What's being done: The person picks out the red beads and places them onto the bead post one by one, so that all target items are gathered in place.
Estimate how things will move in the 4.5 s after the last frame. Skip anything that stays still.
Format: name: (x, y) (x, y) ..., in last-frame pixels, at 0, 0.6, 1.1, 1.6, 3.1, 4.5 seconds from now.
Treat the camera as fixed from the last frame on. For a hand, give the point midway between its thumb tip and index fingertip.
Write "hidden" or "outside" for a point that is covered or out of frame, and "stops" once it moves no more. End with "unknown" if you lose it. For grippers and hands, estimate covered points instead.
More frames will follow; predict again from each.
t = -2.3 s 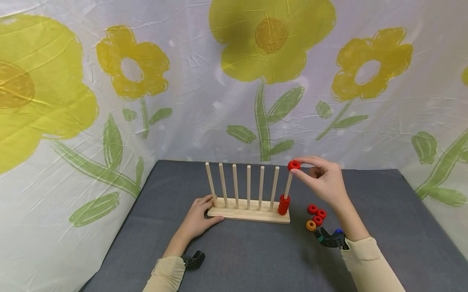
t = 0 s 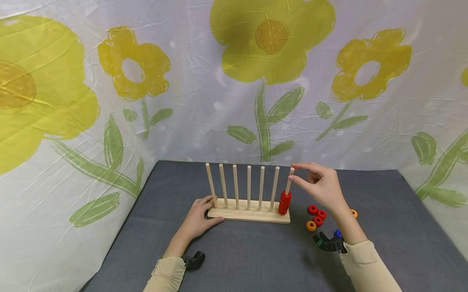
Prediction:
right hand: (283, 172) (287, 173) (294, 181) (301, 191) (317, 203) (314, 211)

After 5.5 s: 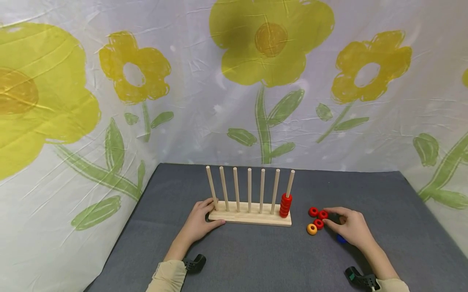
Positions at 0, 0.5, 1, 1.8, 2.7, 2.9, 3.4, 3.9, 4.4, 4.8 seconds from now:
red bead: (323, 214) (323, 211) (324, 207) (320, 204) (311, 197) (310, 196) (307, 192) (305, 188) (304, 185) (304, 183)
right hand: (315, 214) (315, 211) (316, 207) (312, 204) (304, 198) (302, 196) (300, 192) (298, 189) (298, 186) (298, 184)

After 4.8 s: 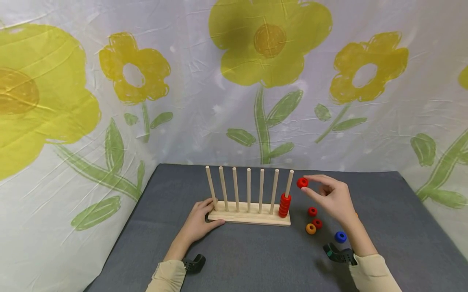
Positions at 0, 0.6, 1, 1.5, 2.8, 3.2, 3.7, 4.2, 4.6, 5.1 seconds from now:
red bead: (303, 182) (302, 179) (302, 176) (303, 172) (298, 169) (296, 169) (293, 169) (293, 170) stops
right hand: (297, 183) (297, 180) (296, 177) (297, 173) (293, 171) (290, 170) (287, 171) stops

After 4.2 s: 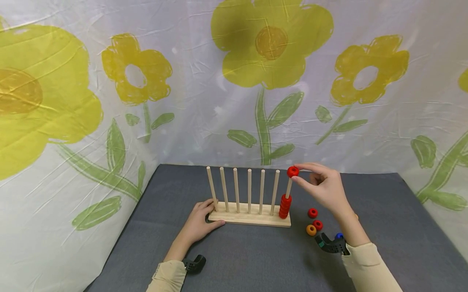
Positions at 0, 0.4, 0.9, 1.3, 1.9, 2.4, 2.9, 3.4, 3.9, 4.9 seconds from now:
red bead: (293, 171) (292, 173) (292, 174) (292, 175) (287, 194) stops
right hand: (286, 172) (286, 173) (286, 174) (286, 175) (286, 175) (291, 176) (297, 182) (300, 188) (303, 193) (308, 195)

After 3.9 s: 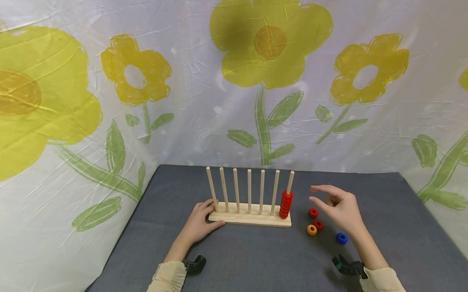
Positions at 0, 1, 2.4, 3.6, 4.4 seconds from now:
right hand: (303, 193) (308, 195) (305, 200) (305, 208) (306, 210)

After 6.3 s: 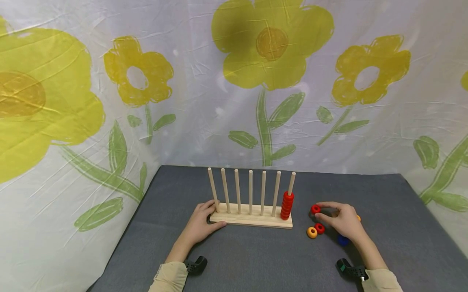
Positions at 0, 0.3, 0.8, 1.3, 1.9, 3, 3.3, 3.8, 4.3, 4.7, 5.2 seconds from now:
red bead: (315, 209) (317, 207) (318, 203) (319, 201) (321, 198) (321, 195) (319, 195) (314, 191) (311, 189) (309, 187) (306, 186)
right hand: (308, 210) (309, 207) (310, 203) (312, 201) (314, 199) (314, 197) (312, 196) (308, 192) (304, 190) (302, 188) (300, 187)

